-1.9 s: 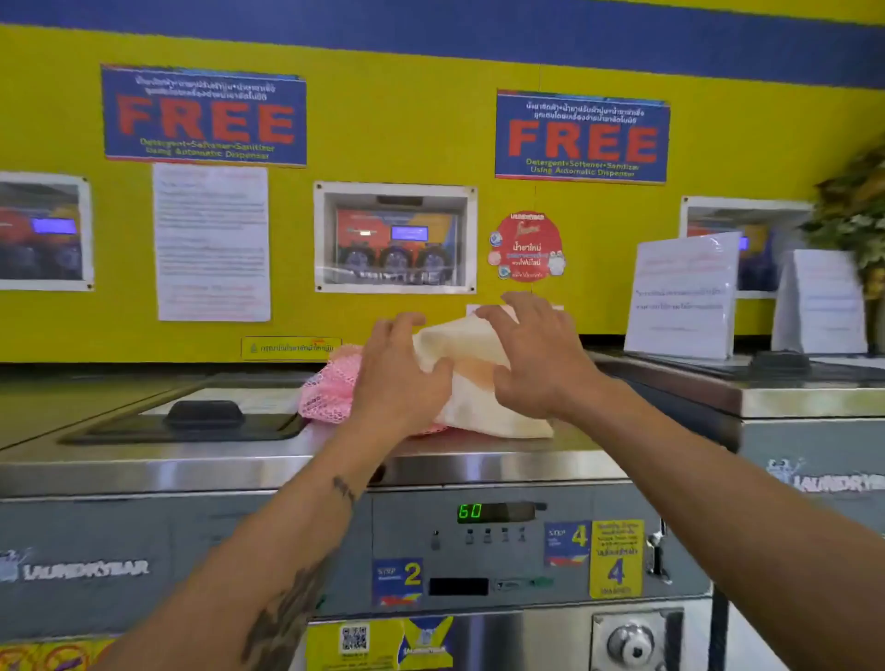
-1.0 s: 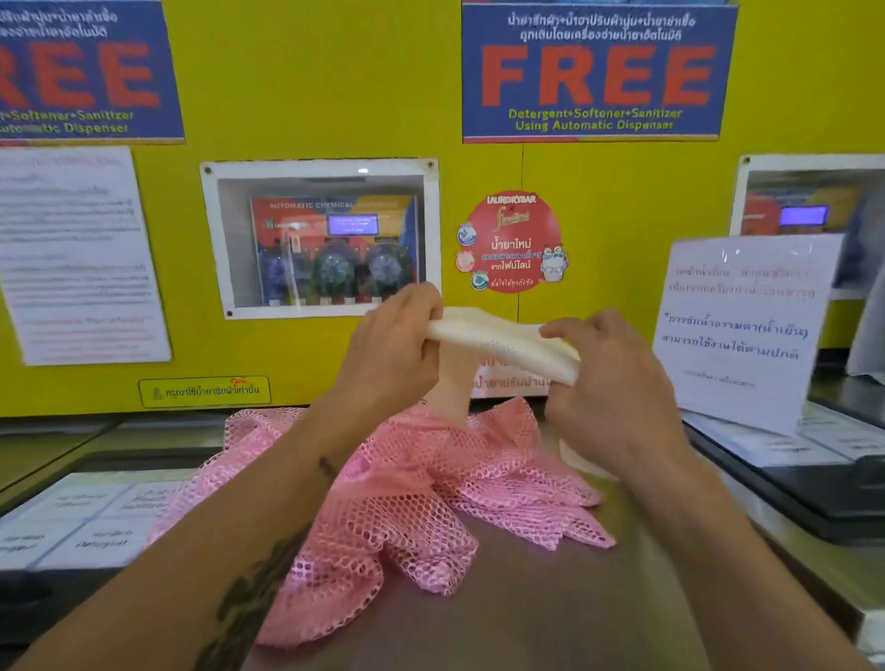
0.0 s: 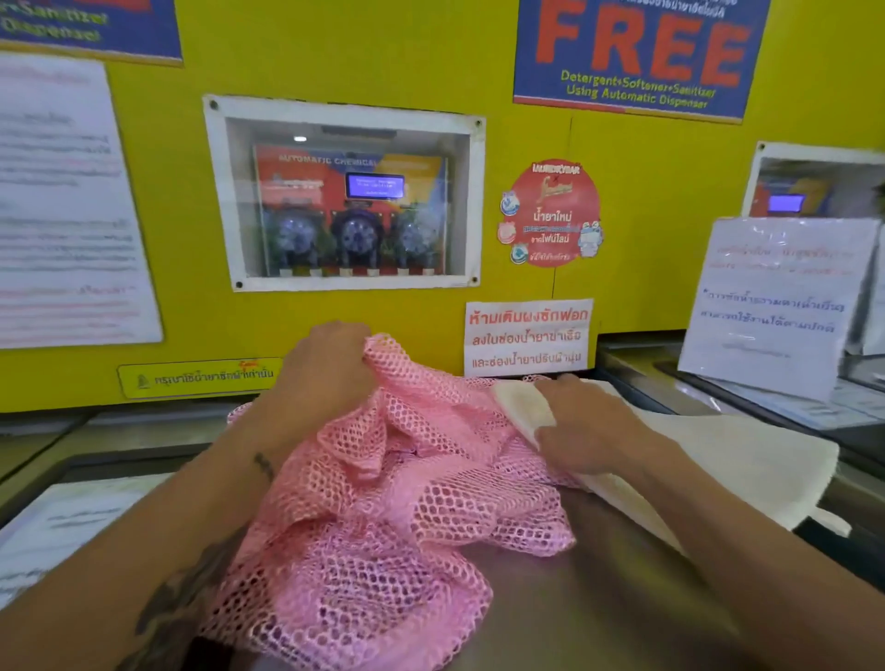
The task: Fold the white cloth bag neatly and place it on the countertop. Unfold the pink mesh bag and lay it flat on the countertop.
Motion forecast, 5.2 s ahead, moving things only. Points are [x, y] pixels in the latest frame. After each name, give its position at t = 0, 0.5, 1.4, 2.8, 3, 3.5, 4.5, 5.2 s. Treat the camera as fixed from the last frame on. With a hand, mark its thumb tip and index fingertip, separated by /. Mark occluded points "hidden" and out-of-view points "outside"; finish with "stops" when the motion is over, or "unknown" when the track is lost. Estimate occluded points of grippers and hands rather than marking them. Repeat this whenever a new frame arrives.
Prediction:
white cloth bag with shirt print: [678, 457] [621, 513] stops
pink mesh bag: [373, 560] [373, 560] [366, 536] [238, 477] [238, 483] [261, 536] [222, 516] [294, 557]
pink mesh bag: [415, 415] [392, 345] [560, 406] [569, 440] stops
left hand: [355, 365]/[365, 363] [371, 366]/[353, 318] [412, 492]/[396, 435] [278, 446]/[285, 450] [219, 399]/[231, 418] [252, 430]/[273, 452] [280, 463]/[274, 475] [279, 527]/[296, 513]
right hand: [521, 425]/[521, 385] [426, 308]/[410, 309] [572, 433]/[560, 397] [422, 421]/[398, 397] [419, 430]/[403, 430] [403, 419]/[386, 414] [326, 571]/[320, 546] [426, 403]/[414, 394]

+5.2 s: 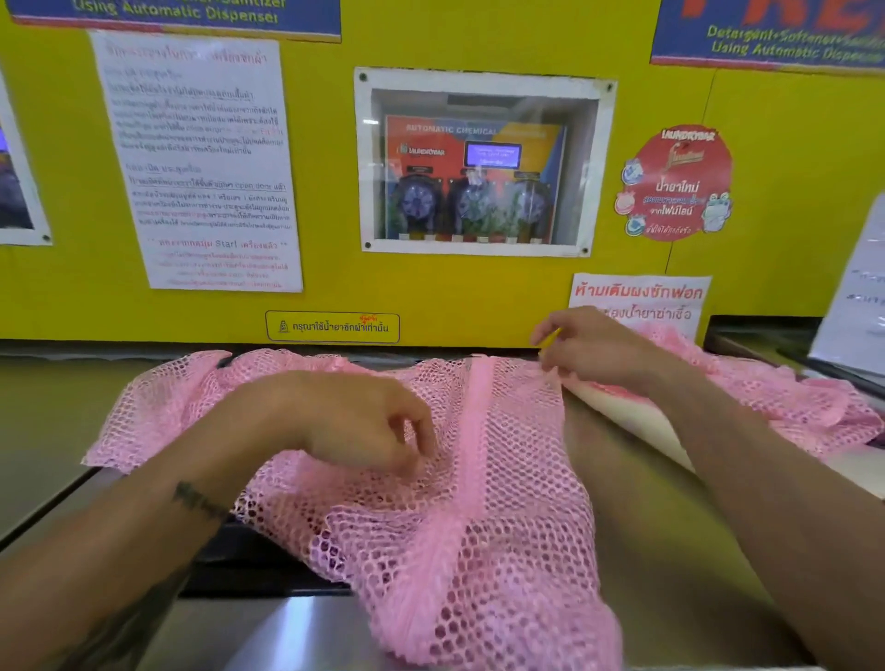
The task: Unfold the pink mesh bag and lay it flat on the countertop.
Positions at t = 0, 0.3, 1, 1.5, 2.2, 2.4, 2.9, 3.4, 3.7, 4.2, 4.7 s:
pink mesh bag: [401, 491] [391, 489] [416, 458] [328, 446] [341, 460] [323, 462] [295, 461] [291, 454] [308, 450] [312, 445] [365, 526]
left hand: [429, 447]/[437, 439] [423, 447]/[399, 407] [227, 424]/[198, 377] [37, 498]/[74, 485] [221, 476]/[230, 419] [221, 477]/[228, 421] [194, 423]/[193, 398] [202, 406]/[206, 396] [268, 464]/[221, 503] [279, 509]/[301, 497] [373, 465]/[388, 463]
right hand: [540, 362]/[527, 354] [493, 403]/[496, 403] [374, 350]/[358, 341] [326, 304]/[320, 287] [307, 341]/[311, 340] [272, 358]/[289, 363] [245, 321]/[262, 321] [391, 439]/[395, 420] [424, 430]/[441, 435] [473, 465]/[470, 480] [512, 409]/[499, 404]

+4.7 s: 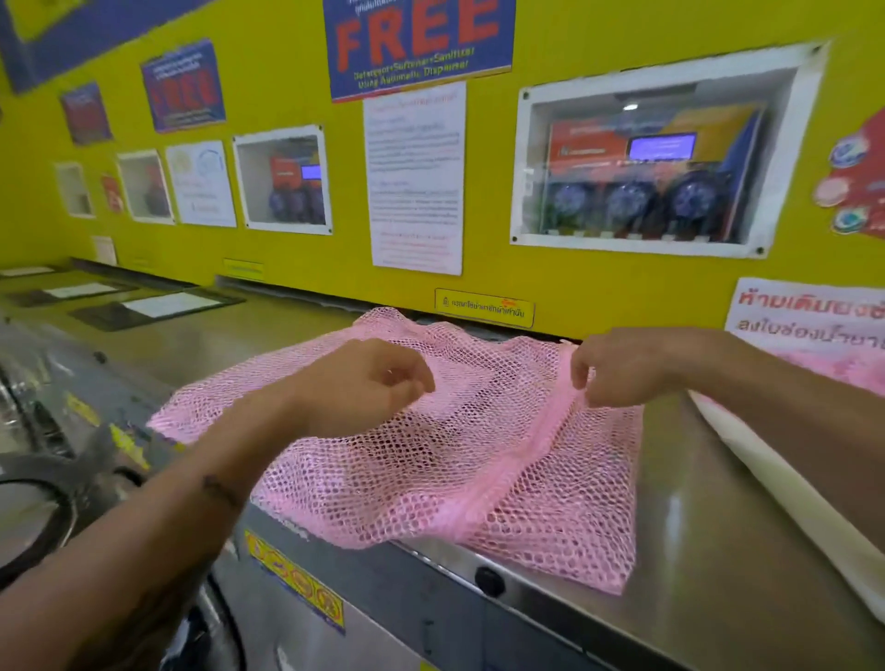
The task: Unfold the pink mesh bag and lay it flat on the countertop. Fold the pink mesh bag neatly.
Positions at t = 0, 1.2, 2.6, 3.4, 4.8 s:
pink mesh bag: [436, 443] [415, 425] [430, 443] [446, 507] [446, 507]
pink mesh bag: [843, 371] [843, 371] [843, 371] outside [790, 412]
left hand: [423, 384]/[438, 389] [378, 370]/[388, 349] [486, 409]/[509, 380] [793, 426]/[778, 383] [703, 341]/[673, 321]
right hand: [581, 391]/[580, 389] [522, 320]/[526, 303] [540, 436]/[560, 395] outside outside

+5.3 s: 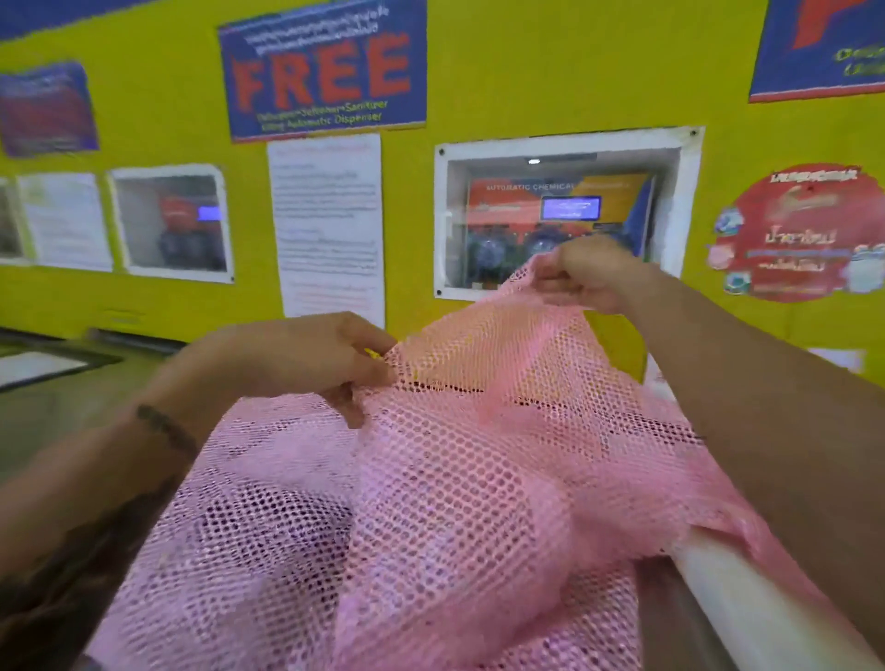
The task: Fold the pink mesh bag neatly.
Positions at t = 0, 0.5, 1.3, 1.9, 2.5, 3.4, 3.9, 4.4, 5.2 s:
pink mesh bag: [505, 457] [267, 455] [291, 491] [402, 456] [412, 477] [381, 509] [431, 631] [400, 560] [303, 578]
left hand: [383, 382]/[397, 391] [134, 361]/[144, 357] [363, 456]/[347, 472] [369, 470]/[399, 470] [436, 535]/[457, 514] [475, 599]/[486, 569] [453, 653]/[476, 650] [378, 503]/[387, 489] [154, 601]/[116, 634]
right hand: [529, 272]/[525, 268] [320, 302]/[320, 293] [508, 450]/[513, 453] [580, 362]/[570, 357] [578, 521]/[553, 508] [572, 590]/[532, 562] [590, 467]/[570, 452] [517, 457]/[517, 429] [357, 495]/[351, 458]

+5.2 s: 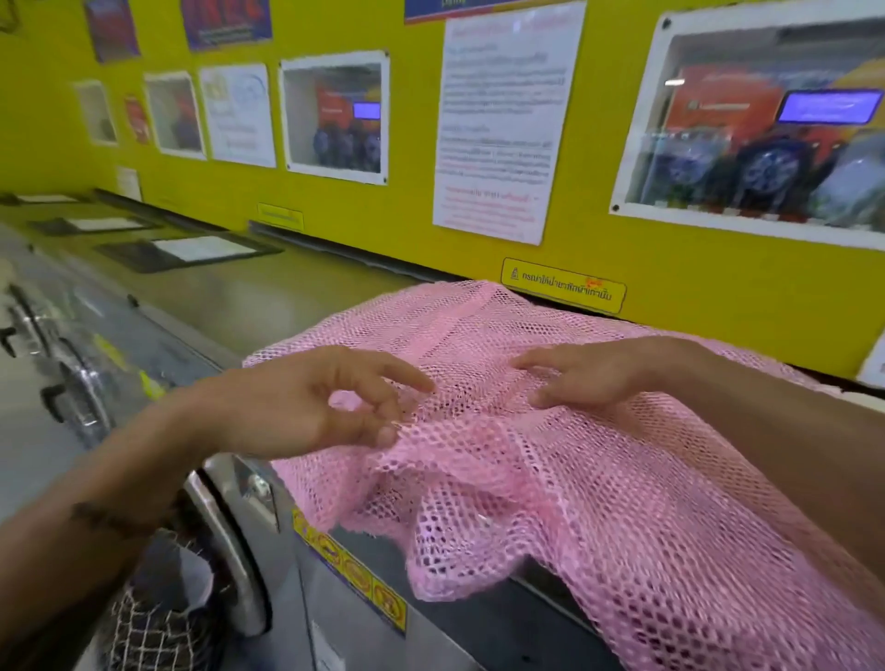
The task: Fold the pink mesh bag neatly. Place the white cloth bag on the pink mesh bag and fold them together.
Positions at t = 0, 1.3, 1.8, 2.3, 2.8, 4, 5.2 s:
pink mesh bag: [325, 477] [325, 477] [325, 477] [510, 472] [485, 434] [315, 363] [558, 322]
pink mesh bag: [532, 457] [491, 428] [579, 486] [599, 464] [513, 408] [329, 357] [564, 317]
left hand: [398, 444]/[379, 462] [343, 335]/[338, 345] [667, 409]/[674, 391] [760, 554]/[738, 459] [641, 477]/[718, 377] [377, 330]/[385, 313] outside
right hand: [528, 401]/[513, 366] [539, 391]/[534, 360] [762, 383]/[737, 360] [784, 436]/[733, 391] [715, 341]/[687, 292] [428, 318]/[441, 293] outside

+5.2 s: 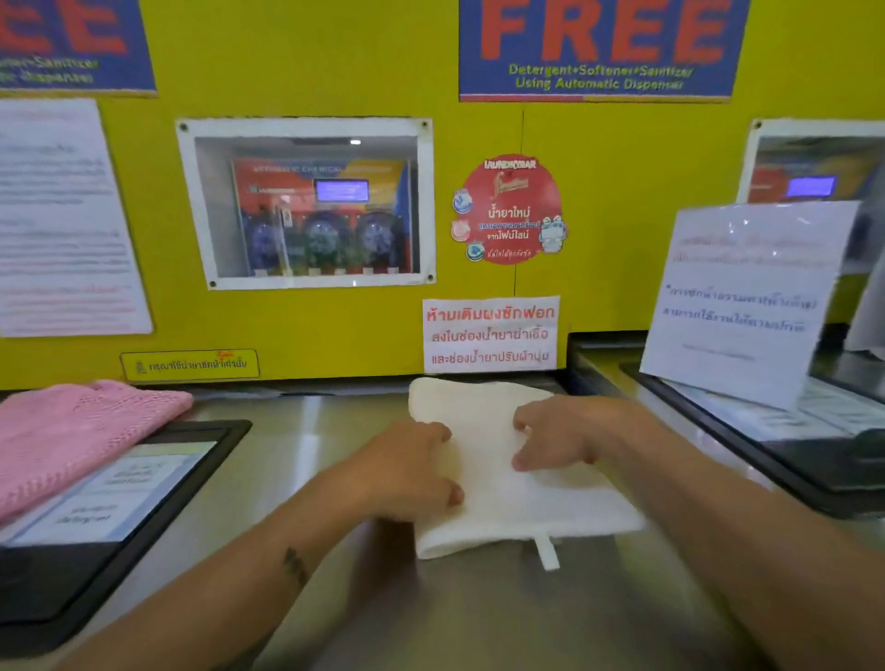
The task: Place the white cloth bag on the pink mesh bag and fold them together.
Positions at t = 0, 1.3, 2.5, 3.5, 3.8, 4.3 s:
white cloth bag with shirt print: [505, 470] [265, 458] outside outside outside outside
pink mesh bag: [62, 440] [62, 440] [62, 440] outside outside outside
pink mesh bag: [69, 432] [69, 432] [69, 432] outside outside outside
left hand: [455, 483]/[442, 428] [98, 469]/[20, 418] outside outside outside outside
right hand: [510, 457]/[515, 427] [339, 430]/[341, 407] [155, 401]/[139, 400] outside outside outside

